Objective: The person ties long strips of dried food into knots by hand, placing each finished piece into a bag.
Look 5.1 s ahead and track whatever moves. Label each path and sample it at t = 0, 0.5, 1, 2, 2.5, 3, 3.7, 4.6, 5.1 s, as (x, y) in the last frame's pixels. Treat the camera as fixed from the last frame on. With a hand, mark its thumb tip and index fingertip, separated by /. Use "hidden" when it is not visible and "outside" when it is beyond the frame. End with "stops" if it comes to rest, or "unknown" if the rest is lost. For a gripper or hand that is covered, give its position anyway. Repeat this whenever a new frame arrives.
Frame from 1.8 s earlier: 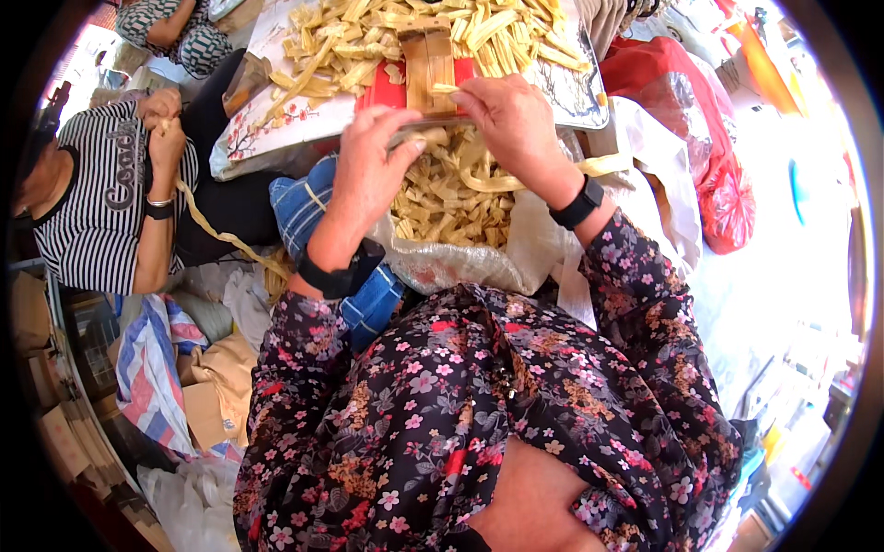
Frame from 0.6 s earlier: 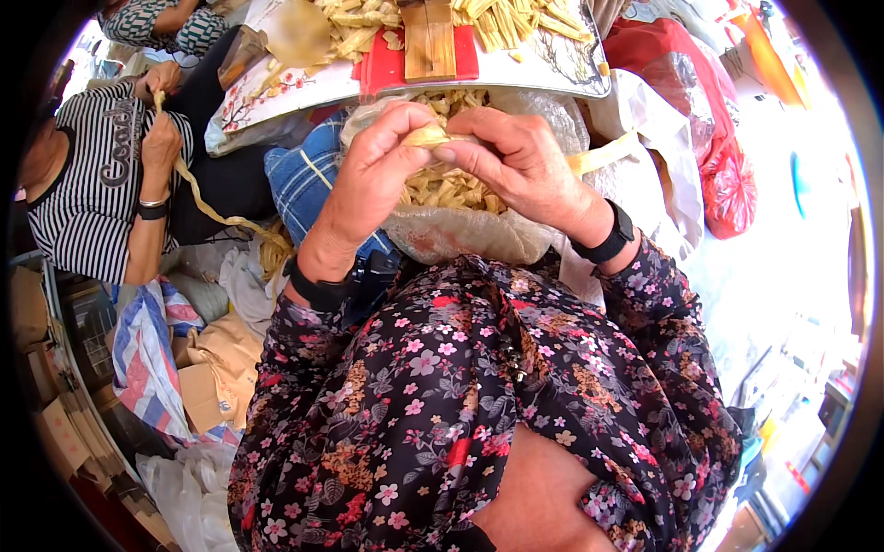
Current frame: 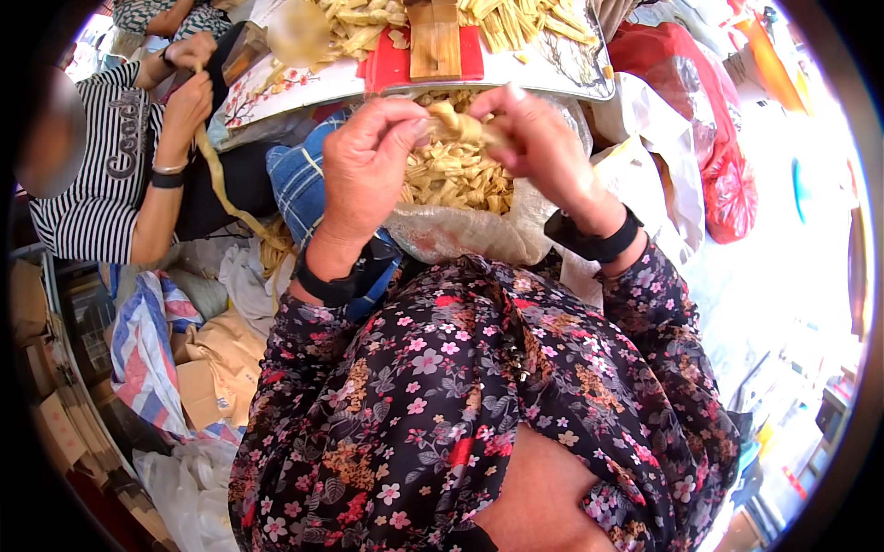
long yellow dried tofu skin strip: (463, 127) (459, 155) (431, 102) (489, 55) (489, 81) (612, 147) (646, 210) (424, 152) (408, 198)
left hand: (423, 120)/(423, 115) (447, 165)/(458, 139) (417, 101)/(419, 80) (387, 47)/(412, 43) (457, 68)/(468, 87) (465, 159)/(458, 121) (498, 119)/(473, 132) (408, 140)/(456, 157) (405, 235)/(422, 210)
right hand: (506, 96)/(477, 123) (457, 153)/(469, 164) (457, 116)/(467, 130) (469, 67)/(462, 90) (477, 112)/(458, 126) (471, 175)/(476, 154) outside (426, 248)/(411, 232) (426, 193)/(420, 211)

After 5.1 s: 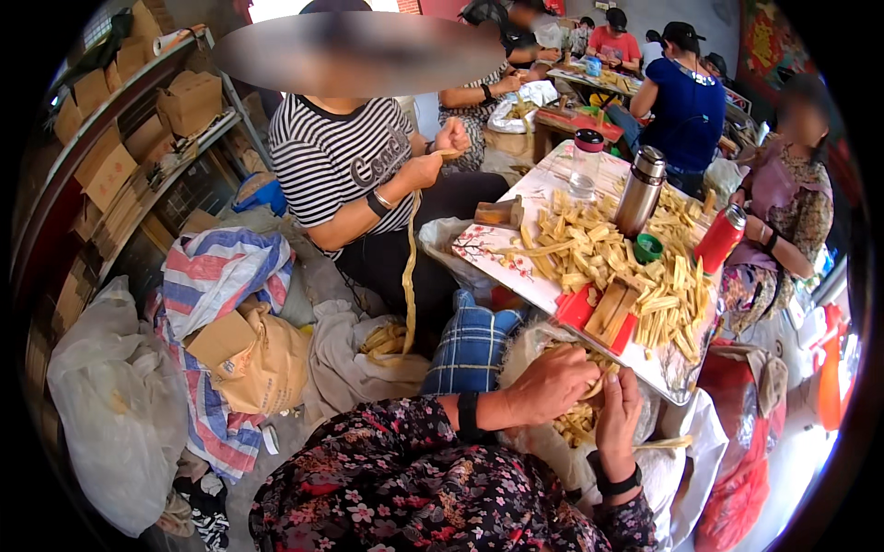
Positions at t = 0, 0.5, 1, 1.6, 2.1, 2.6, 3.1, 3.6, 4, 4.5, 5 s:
long yellow dried tofu skin strip: (602, 373) (601, 378) (621, 358) (615, 359) (595, 364) (620, 309) (620, 319) (602, 355) (602, 370) (615, 356) (613, 367)
left hand: (589, 385)/(599, 380) (598, 384)/(607, 376) (608, 370)/(612, 359) (599, 355)/(603, 344) (583, 354)/(594, 348) (611, 305)/(614, 306) (603, 310)/(600, 308) (596, 346)/(606, 360) (600, 374)/(604, 379) (608, 355)/(621, 351) (608, 361)/(619, 351)
right hand: (614, 373)/(603, 379) (610, 395)/(615, 388) (631, 371)/(622, 367) (646, 358)/(633, 367) (600, 372)/(597, 386) (632, 319)/(627, 332) (628, 321)/(628, 330) (604, 367)/(609, 356) (615, 357)/(611, 358) (623, 368)/(617, 371) (616, 386)/(615, 374)

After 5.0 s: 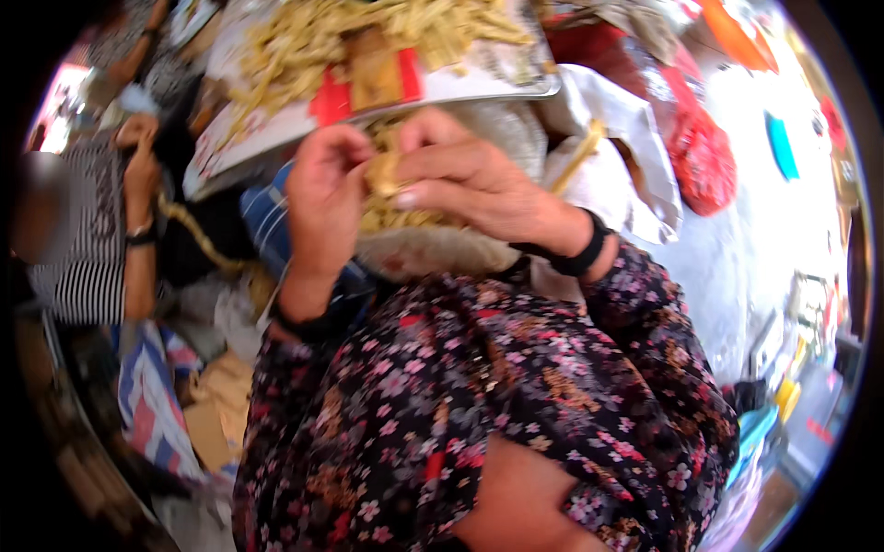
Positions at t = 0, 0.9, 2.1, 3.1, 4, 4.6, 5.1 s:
long yellow dried tofu skin strip: (383, 172) (374, 183) (362, 93) (376, 97) (387, 147) (304, 244) (330, 223)
left hand: (374, 166)/(374, 138) (349, 168)/(349, 160) (348, 106)/(353, 93) (334, 133)/(344, 113) (374, 172)/(381, 147) (316, 260)/(322, 230) (351, 248)/(329, 216)
right hand: (408, 205)/(391, 183) (397, 184)/(399, 196) (389, 89)/(403, 104) (395, 109)/(401, 99) (394, 151)/(403, 165) (322, 292)/(334, 249) (335, 240)/(368, 216)

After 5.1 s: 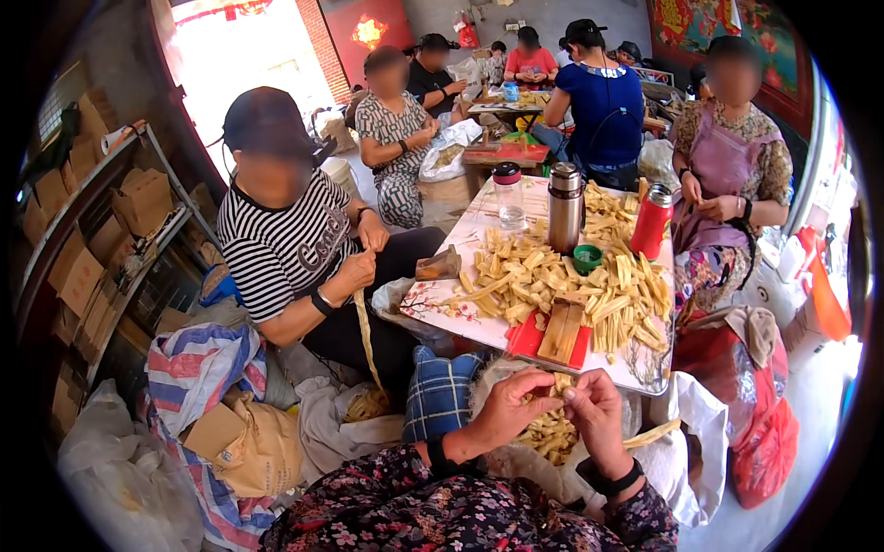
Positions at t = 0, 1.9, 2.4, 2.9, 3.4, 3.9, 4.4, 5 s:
long yellow dried tofu skin strip: (564, 386) (567, 322) (600, 388) (556, 379) (549, 377) (560, 368) (563, 375) (544, 373)
left hand: (556, 399)/(558, 385) (556, 323)/(554, 323) (546, 386)/(553, 382) (552, 395)/(556, 397) (547, 375)/(553, 368) (551, 375)/(553, 369) (545, 374)/(551, 362) (541, 365)/(540, 357)
right hand: (572, 389)/(580, 388) (580, 327)/(582, 338) (551, 385)/(553, 372) (559, 377)/(561, 374) (557, 382)/(553, 388) (567, 376)/(558, 374) (584, 378)/(577, 386) (549, 388)/(553, 397)

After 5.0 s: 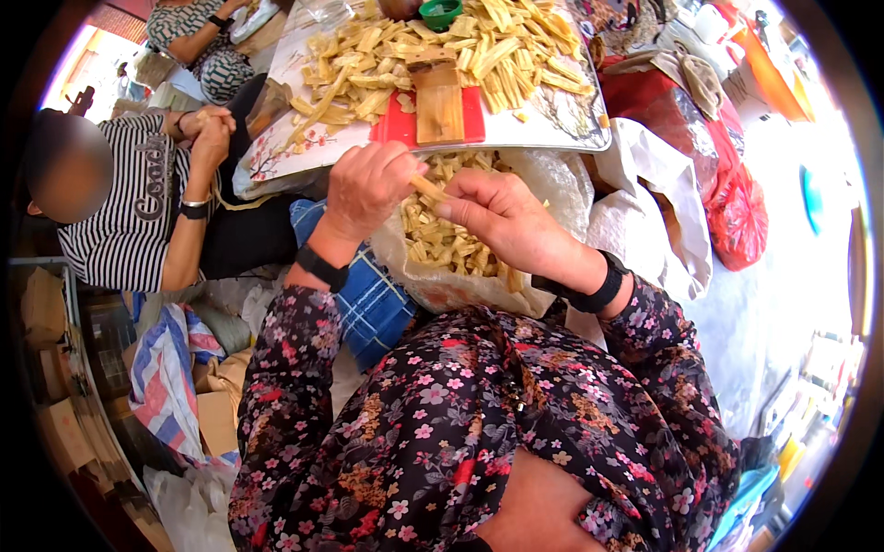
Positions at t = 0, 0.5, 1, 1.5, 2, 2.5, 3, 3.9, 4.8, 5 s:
long yellow dried tofu skin strip: (430, 189) (418, 185) (438, 109) (478, 105) (431, 185) (447, 181) (441, 244) (484, 190) (472, 273) (452, 241)
left hand: (423, 175)/(415, 165) (418, 164)/(407, 160) (425, 110)/(430, 104) (431, 140)/(425, 129) (417, 187)/(447, 181) (444, 218)/(458, 192) (427, 234)/(441, 203) (441, 192)/(422, 165) (446, 295)/(442, 278) (425, 248)/(423, 231)
right hand: (445, 215)/(462, 225) (441, 205)/(454, 211) (466, 110)/(478, 123) (483, 117)/(489, 124) (446, 228)/(441, 211) (462, 222)/(455, 208) (467, 291)/(475, 258) (547, 146)/(525, 171) (488, 298)/(496, 285) (480, 258)/(488, 255)

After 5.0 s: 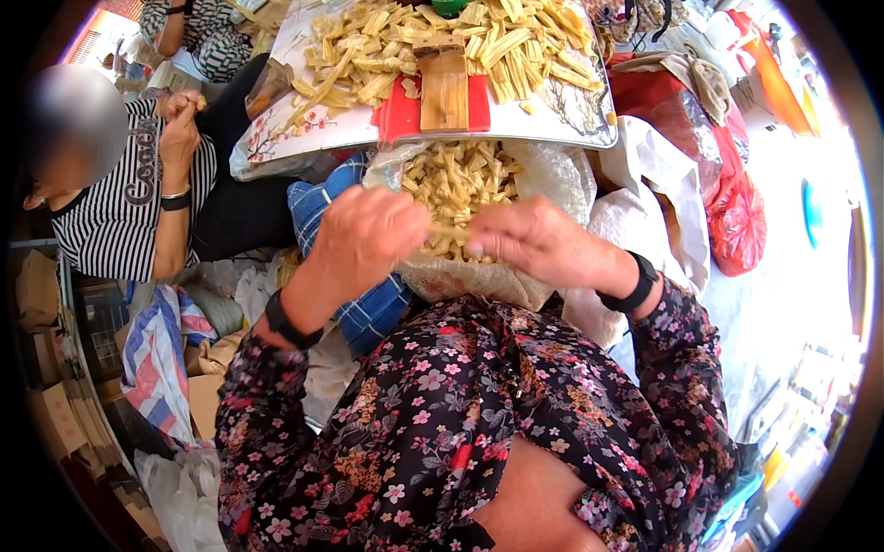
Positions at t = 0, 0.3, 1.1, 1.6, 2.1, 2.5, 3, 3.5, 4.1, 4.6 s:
long yellow dried tofu skin strip: (449, 235) (445, 123) (462, 119) (436, 174) (442, 185) (446, 177) (454, 174) (461, 193) (438, 118) (438, 73)
left hand: (421, 240)/(420, 223) (430, 127)/(426, 121) (430, 130)/(424, 121) (444, 171)/(464, 176) (424, 176)/(436, 154) (432, 177)/(445, 165) (431, 169)/(429, 157) (452, 211)/(463, 181) (431, 129)/(433, 126) (422, 74)/(428, 78)
right hand: (477, 254)/(484, 250) (471, 126)/(475, 138) (476, 119)/(487, 124) (443, 216)/(435, 202) (455, 163)/(447, 176) (466, 185)/(456, 181) (476, 184)/(482, 180) (463, 208)/(477, 210) (462, 121)/(467, 134) (461, 72)/(470, 90)

